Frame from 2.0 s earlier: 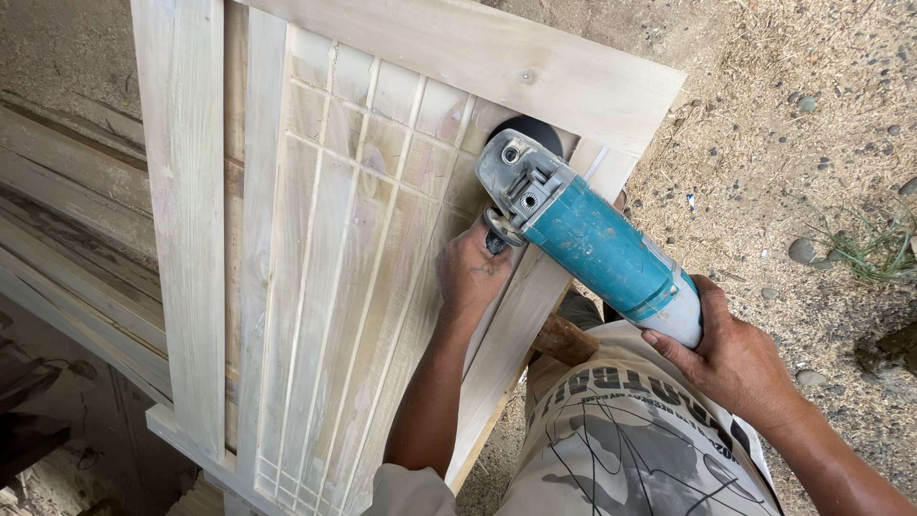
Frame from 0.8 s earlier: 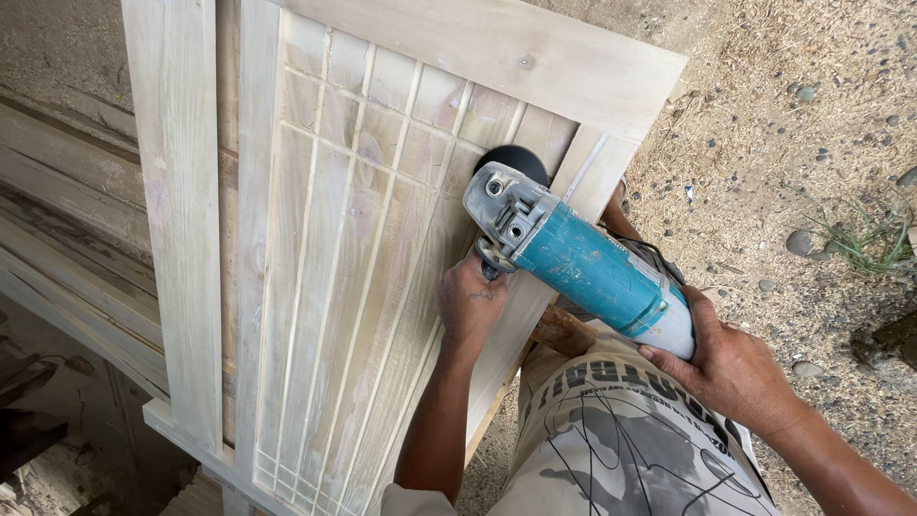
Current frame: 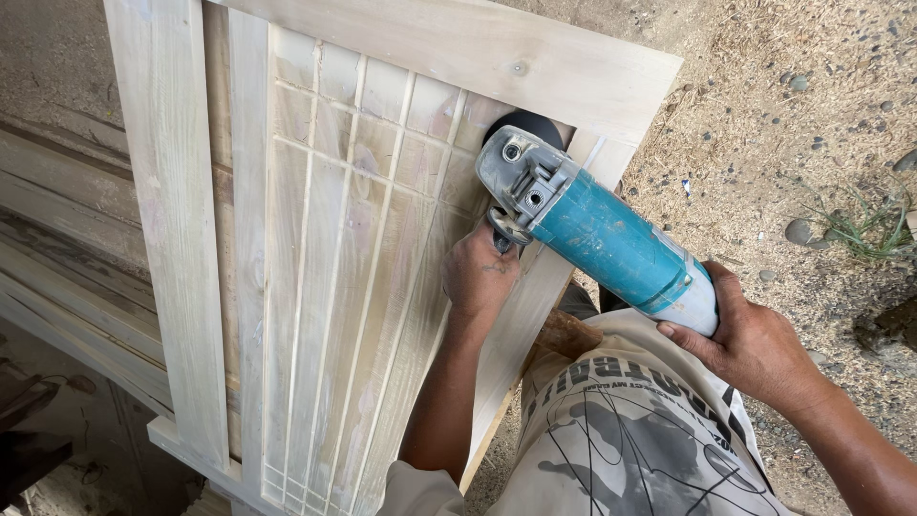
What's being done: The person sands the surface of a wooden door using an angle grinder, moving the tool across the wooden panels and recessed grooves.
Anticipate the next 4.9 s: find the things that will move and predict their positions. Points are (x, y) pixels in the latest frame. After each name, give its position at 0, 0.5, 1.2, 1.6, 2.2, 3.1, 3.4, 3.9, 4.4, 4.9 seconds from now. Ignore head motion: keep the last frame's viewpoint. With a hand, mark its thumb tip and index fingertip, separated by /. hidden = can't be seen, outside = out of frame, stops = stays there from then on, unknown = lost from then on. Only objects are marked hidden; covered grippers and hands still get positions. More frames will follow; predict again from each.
teal angle grinder: (596, 231) (591, 248) (592, 268) (585, 285) (591, 300) (571, 269) (576, 241) (574, 215) (560, 200) (574, 211)
left hand: (515, 243)/(504, 233) (513, 257)/(502, 246) (515, 281)/(504, 271) (513, 301)/(503, 293) (520, 315)/(510, 306) (498, 286)/(488, 273) (501, 261)/(491, 246) (493, 235)/(483, 221) (482, 224)/(471, 213) (493, 237)/(484, 224)
right hand: (660, 328)/(710, 265) (656, 344)/(701, 280) (657, 360)/(698, 291) (659, 375)/(693, 305) (662, 383)/(698, 314) (637, 354)/(682, 289) (643, 336)/(692, 272) (636, 313)/(692, 251) (622, 294)/(677, 229) (646, 306)/(696, 239)

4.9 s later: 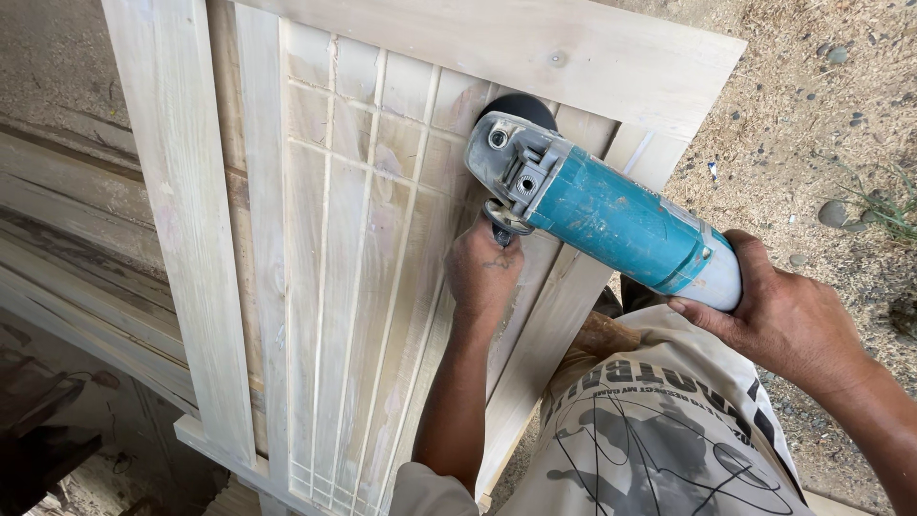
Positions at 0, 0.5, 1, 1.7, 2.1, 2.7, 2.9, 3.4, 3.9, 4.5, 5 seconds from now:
teal angle grinder: (602, 209) (611, 212) (607, 202) (599, 206) (553, 193) (575, 204) (537, 188) (560, 198) (578, 202) (567, 228) (557, 199)
left hand: (515, 237)/(505, 223) (525, 238)/(513, 222) (519, 233)/(507, 218) (512, 231)/(501, 219) (475, 223)/(464, 211) (492, 228)/(480, 216) (462, 216)/(450, 203) (480, 227)/(468, 213) (496, 226)/(484, 210) (491, 253)/(479, 239) (481, 232)/(469, 222)
right hand: (680, 310)/(733, 237) (689, 315)/(743, 243) (689, 304)/(739, 229) (680, 307)/(727, 232) (629, 285)/(676, 217) (651, 301)/(700, 231) (611, 277)/(658, 210) (633, 294)/(685, 224) (656, 299)/(705, 228) (645, 311)/(682, 236) (637, 289)/(677, 222)

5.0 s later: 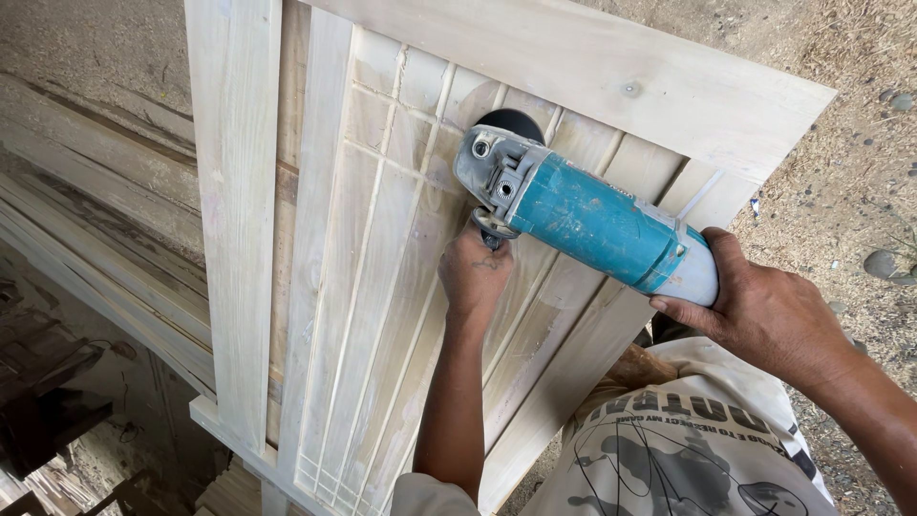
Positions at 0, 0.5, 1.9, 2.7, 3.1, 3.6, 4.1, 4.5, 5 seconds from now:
teal angle grinder: (586, 212) (585, 220) (617, 229) (595, 280) (612, 290) (594, 308) (651, 303) (651, 298) (590, 328)
left hand: (506, 240)/(494, 229) (507, 246)/(495, 236) (533, 252)/(522, 236) (521, 302)/(508, 295) (530, 306)/(518, 291) (518, 322)/(510, 307) (568, 318)/(554, 301) (565, 318)/(552, 302) (523, 345)/(511, 329)
right hand: (664, 308)/(709, 242) (660, 316)/(712, 247) (690, 332)/(751, 260) (669, 380)/(717, 306) (684, 389)/(740, 321) (663, 405)/(711, 333) (717, 408)/(781, 345) (719, 402)/(778, 336) (659, 418)/(696, 340)

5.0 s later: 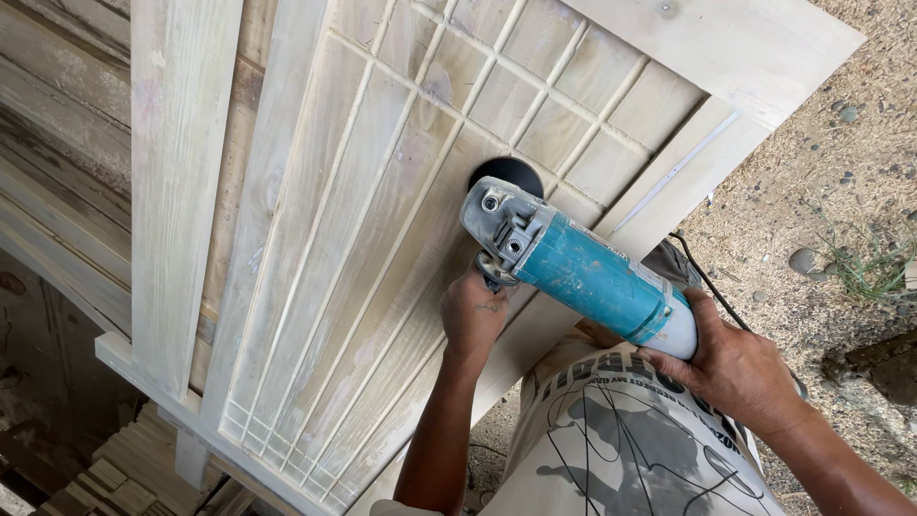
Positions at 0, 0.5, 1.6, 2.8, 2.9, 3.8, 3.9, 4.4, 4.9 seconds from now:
teal angle grinder: (579, 267) (613, 230) (556, 206) (557, 197) (562, 189) (515, 130) (501, 123) (521, 137) (538, 153)
left hand: (505, 284)/(494, 267) (526, 251)/(512, 227) (475, 233)/(464, 212) (475, 220)/(466, 201) (478, 211)/(469, 191) (438, 165)/(426, 156) (427, 156)/(415, 146) (443, 170)/(433, 154) (456, 174)/(445, 159)
right hand: (643, 358)/(684, 283) (672, 334)/(731, 275) (620, 309)/(670, 244) (617, 302)/(672, 235) (621, 294)/(679, 230) (581, 232)/(636, 162) (564, 223)/(623, 157) (588, 241)/(641, 172) (602, 256)/(658, 189)

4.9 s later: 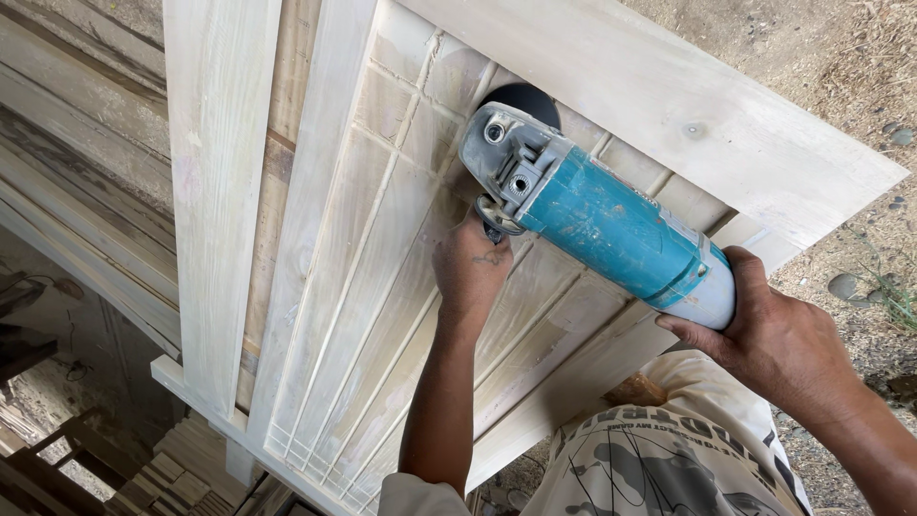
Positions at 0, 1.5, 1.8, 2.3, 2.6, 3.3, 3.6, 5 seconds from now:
teal angle grinder: (596, 214) (491, 188) (470, 173) (530, 203) (542, 207) (497, 223) (525, 202) (480, 175)
left hand: (505, 234)/(494, 217) (418, 217)/(409, 206) (401, 203)/(392, 199) (449, 226)/(438, 217) (460, 230)/(448, 224) (431, 248)/(420, 241) (447, 227)/(435, 217) (412, 204)/(401, 195)
right hand: (669, 329)/(732, 254) (563, 297)/(617, 214) (552, 281)/(590, 203) (607, 313)/(659, 233) (623, 319)/(674, 244) (572, 317)/(610, 240) (603, 308)/(650, 229) (556, 275)/(606, 202)

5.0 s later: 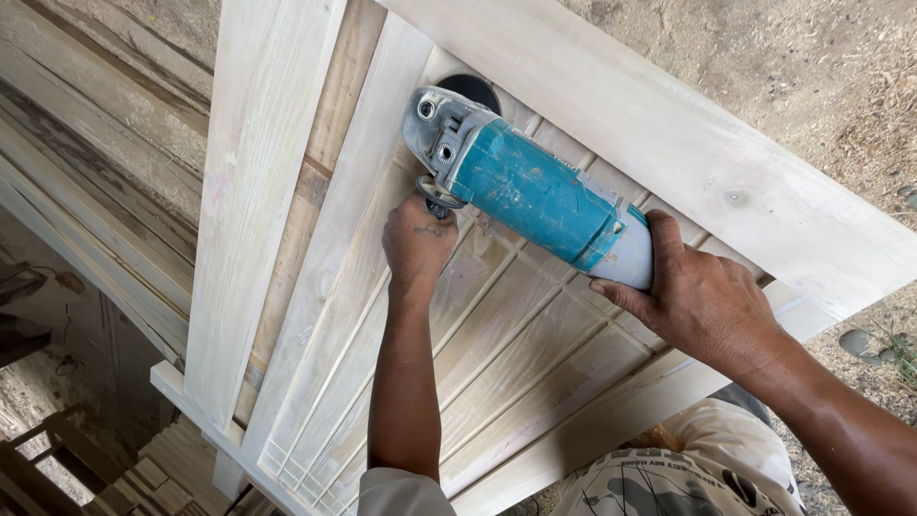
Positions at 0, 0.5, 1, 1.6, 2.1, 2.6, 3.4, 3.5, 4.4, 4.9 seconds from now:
teal angle grinder: (526, 186) (519, 182) (516, 202) (528, 189) (534, 169) (528, 176) (561, 236) (597, 239) (504, 272) (502, 254)
left hand: (450, 211)/(439, 201) (444, 207)/(434, 199) (445, 227)/(434, 220) (452, 217)/(442, 210) (454, 199)/(444, 185) (454, 212)/(444, 202) (478, 256)/(469, 248) (505, 251)/(492, 237) (445, 303)/(434, 291) (443, 289)/(431, 274)
right hand: (598, 289)/(652, 222) (591, 287)/(647, 217) (592, 299)/(636, 236) (598, 290)/(648, 220) (609, 270)/(661, 200) (606, 280)/(654, 214) (630, 339)/(685, 273) (658, 348)/(720, 292) (588, 364)/(624, 301) (589, 347)/(629, 278)

